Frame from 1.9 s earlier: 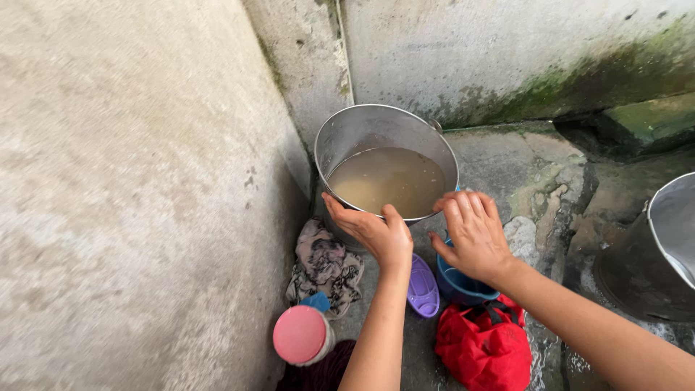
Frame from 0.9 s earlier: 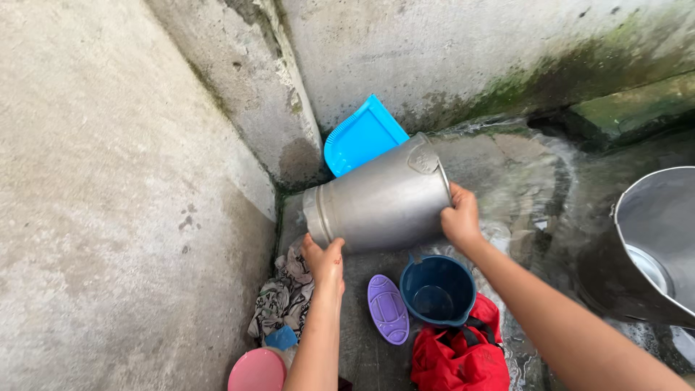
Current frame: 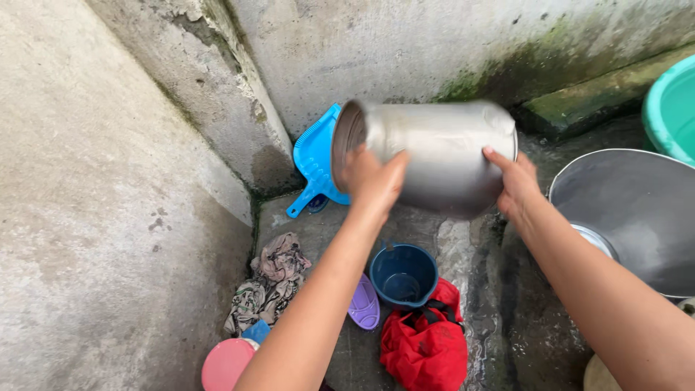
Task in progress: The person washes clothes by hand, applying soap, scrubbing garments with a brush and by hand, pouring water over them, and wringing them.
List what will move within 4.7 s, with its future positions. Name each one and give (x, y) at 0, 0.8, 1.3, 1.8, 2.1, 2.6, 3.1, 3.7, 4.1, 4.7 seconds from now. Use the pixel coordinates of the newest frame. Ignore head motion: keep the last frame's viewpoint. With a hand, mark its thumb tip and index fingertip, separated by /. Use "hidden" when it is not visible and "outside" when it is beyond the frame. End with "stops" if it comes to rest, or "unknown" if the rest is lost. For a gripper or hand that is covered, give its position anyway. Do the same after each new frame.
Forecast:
steel bucket: (429, 157) (462, 130) (489, 148) stops
dark blue plastic mug: (403, 275) (402, 250) (420, 208) outside outside outside hidden hidden hidden hidden
red cloth bag with black handles: (426, 341) (426, 341) (426, 341) (426, 341) (426, 341) (432, 332) (450, 305) (477, 246) (459, 213) (497, 260)
purple oval scrub brush: (364, 302) (364, 302) (364, 302) (364, 302) (364, 302) (336, 275) (335, 310) stops
left hand: (405, 158)/(374, 150) (373, 250)/(367, 234) (408, 230)/(394, 225) (569, 263)/(562, 255) (481, 282)/(476, 269) (366, 312)/(360, 285) (410, 265)/(411, 265) (372, 176)/(370, 164) (347, 108)/(351, 99) (344, 171)/(335, 147)
right hand: (486, 149)/(494, 144) (446, 157)/(457, 145) (440, 205)/(442, 169) outside outside (454, 335)/(432, 300) (474, 309)/(460, 272) (509, 197)/(504, 115) (524, 207)/(527, 202) (570, 155)/(577, 123)

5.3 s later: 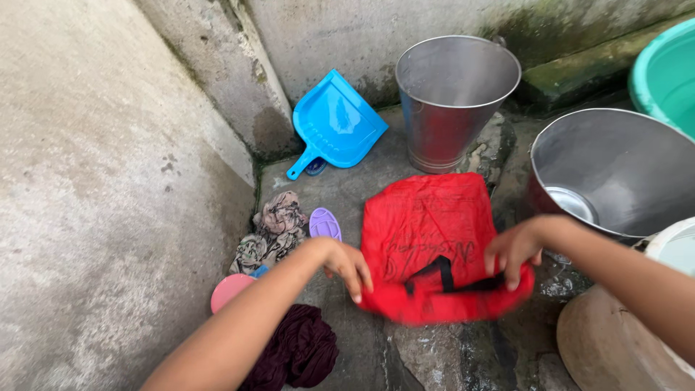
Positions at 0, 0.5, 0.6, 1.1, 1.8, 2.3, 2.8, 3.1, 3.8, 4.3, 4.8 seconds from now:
red cloth bag with black handles: (437, 248) (435, 267) stops
clear plastic detergent jar: (267, 295) (269, 293) (268, 300) (365, 275) (404, 207) (378, 233) (369, 225) (389, 245) (398, 248) (419, 253) (395, 240)
pink jar lid: (231, 293) (257, 288) (234, 288) (353, 251) (450, 189) (416, 233) (440, 215) hidden hidden hidden hidden
left hand: (357, 297)/(370, 281) (287, 282)/(283, 243) (273, 301)/(279, 248) (382, 231)/(356, 210) (372, 188)/(378, 191) (353, 204)/(374, 233) (333, 202)/(362, 223) (358, 208)/(392, 221) (365, 218)/(385, 228) (385, 216)/(404, 228) (362, 213)/(380, 219)
right hand: (511, 286)/(484, 268) (447, 271)/(432, 252) (441, 275)/(426, 256) (360, 293)/(366, 204) (453, 180)/(449, 174) (439, 249)/(410, 255) (434, 241)/(429, 189) (407, 262)/(400, 218) (417, 267)/(390, 260) (424, 273)/(403, 262) (413, 261)/(401, 251)

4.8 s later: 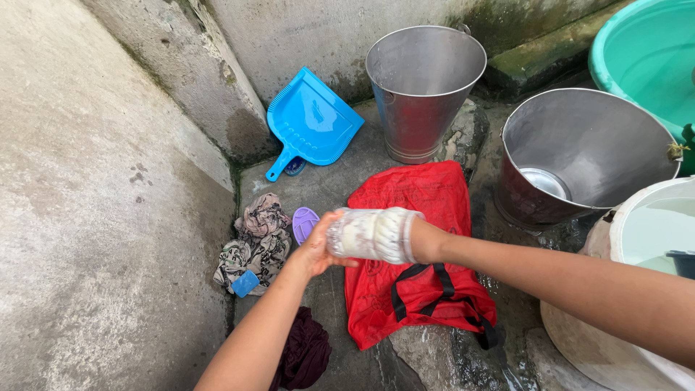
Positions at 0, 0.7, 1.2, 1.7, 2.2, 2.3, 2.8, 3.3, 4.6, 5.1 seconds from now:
dark blue plastic mug: (684, 264) (684, 264) (684, 264) (684, 264) (684, 264) (684, 264) (684, 264) (684, 264) hidden (414, 199)
red cloth bag with black handles: (415, 258) (415, 258) (415, 258) (415, 258) (415, 258) (415, 258) (415, 258) (415, 258) (401, 242) (401, 247)
clear plastic detergent jar: (371, 235) (344, 202) (397, 198) (369, 216) (383, 200) (389, 208) (329, 262) (296, 270) stops
pink jar lid: hidden hidden hidden (399, 192) (424, 174) (422, 176) (329, 247) (277, 258) stops
left hand: (336, 211)/(355, 215) (299, 204)/(331, 204) (347, 191)/(384, 195) (328, 205)/(360, 221) (348, 197)/(344, 197) (362, 207)/(344, 189) (342, 273)/(314, 229) (318, 230)/(276, 205) (411, 243)/(401, 223) (417, 263)/(417, 231)
right hand: (391, 254)/(378, 245) (409, 187)/(412, 180) (405, 181)/(387, 193) (402, 209)/(394, 167) (416, 160)/(408, 158) (409, 171)/(408, 164) (417, 214)/(411, 206) (525, 198)/(526, 180) unknown

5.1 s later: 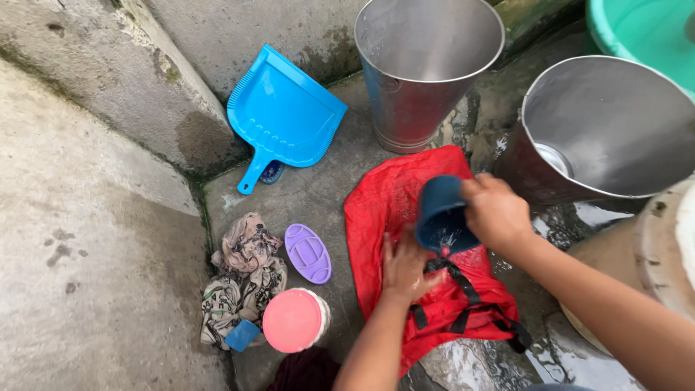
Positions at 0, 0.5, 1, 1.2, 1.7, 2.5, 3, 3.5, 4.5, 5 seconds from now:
dark blue plastic mug: (447, 215) (432, 226) outside outside hidden hidden hidden hidden hidden hidden
red cloth bag with black handles: (424, 261) (422, 241) (418, 246) (427, 249) (433, 248) (421, 253) (417, 254) (423, 256) (425, 267) (423, 259)
purple oval scrub brush: (307, 253) (307, 253) (307, 253) (307, 253) (307, 242) (423, 239) (409, 284) (455, 235) (415, 184) (395, 205)
left hand: (445, 276)/(437, 239) (427, 227)/(411, 222) (444, 250)/(432, 215) (441, 254)/(421, 217) (353, 243)/(332, 221) (404, 315)/(398, 297) (406, 319)/(398, 310) (382, 250)/(352, 247) (405, 312)/(399, 310) (411, 303)/(396, 285)
right hand: (474, 206)/(467, 194) (429, 233)/(413, 240) outside outside/(692, 203) (429, 301)/(422, 271) (405, 258)/(426, 214) (426, 284)/(411, 254) (448, 261)/(440, 214) (406, 218)/(400, 192) (404, 235)/(387, 209)

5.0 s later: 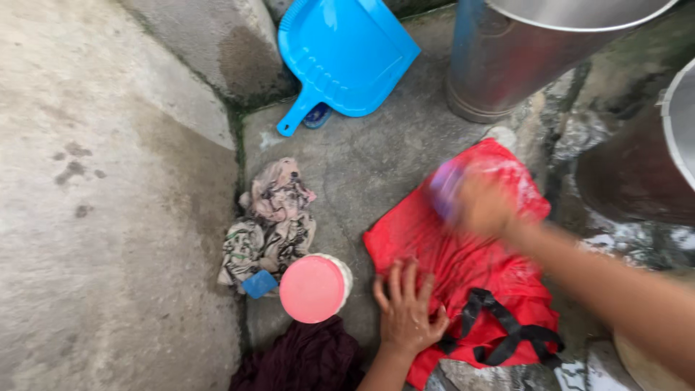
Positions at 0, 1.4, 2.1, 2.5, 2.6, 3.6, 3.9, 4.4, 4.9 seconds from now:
red cloth bag with black handles: (467, 261) (440, 226) (443, 235) (437, 247) (440, 235) (464, 236) (448, 242) (440, 254) (460, 277)
purple oval scrub brush: (447, 190) (522, 197) (427, 276) (527, 242) (541, 258) (453, 268) (524, 191) (451, 171) (386, 215)
left hand: (444, 309)/(431, 285) (419, 329)/(412, 318) (436, 329)/(414, 330) (433, 319)/(417, 294) (440, 280)/(425, 265) (435, 319)/(425, 304) (427, 322)/(415, 323) (433, 328)/(418, 333) (458, 250)/(428, 234)
right hand: (451, 229)/(439, 195) (492, 223)/(498, 188) (450, 250)/(450, 220) (507, 245)/(527, 204) (520, 262)/(548, 225) (456, 283)/(445, 265) (498, 210)/(500, 173) (434, 187)/(439, 148) (446, 246)/(452, 244)

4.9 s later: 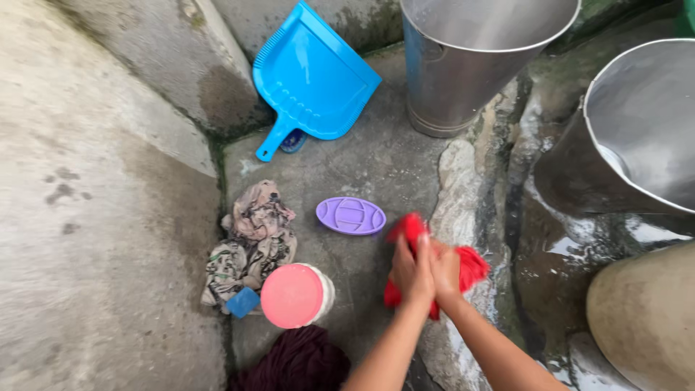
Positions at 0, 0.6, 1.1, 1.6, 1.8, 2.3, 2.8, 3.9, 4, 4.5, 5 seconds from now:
red cloth bag with black handles: (434, 269) (432, 267) (431, 262) (430, 254) (427, 266) (429, 275) (413, 284) (463, 229) (470, 233) (489, 221) (489, 221)
left hand: (428, 240)/(402, 230) (431, 256)/(419, 252) (425, 253)/(415, 246) (432, 232)/(426, 239) (428, 252)/(410, 244) (433, 262)/(426, 261) (404, 248)/(425, 246) (481, 247)/(441, 206) (542, 239)/(513, 192) outside outside
right hand: (422, 243)/(427, 242) (443, 261)/(464, 242) (442, 252)/(451, 243) (435, 246)/(439, 246) (449, 253)/(461, 243) (434, 260)/(438, 262) (399, 298)/(408, 279) (533, 205)/(537, 198) (587, 232)/(583, 206) outside outside

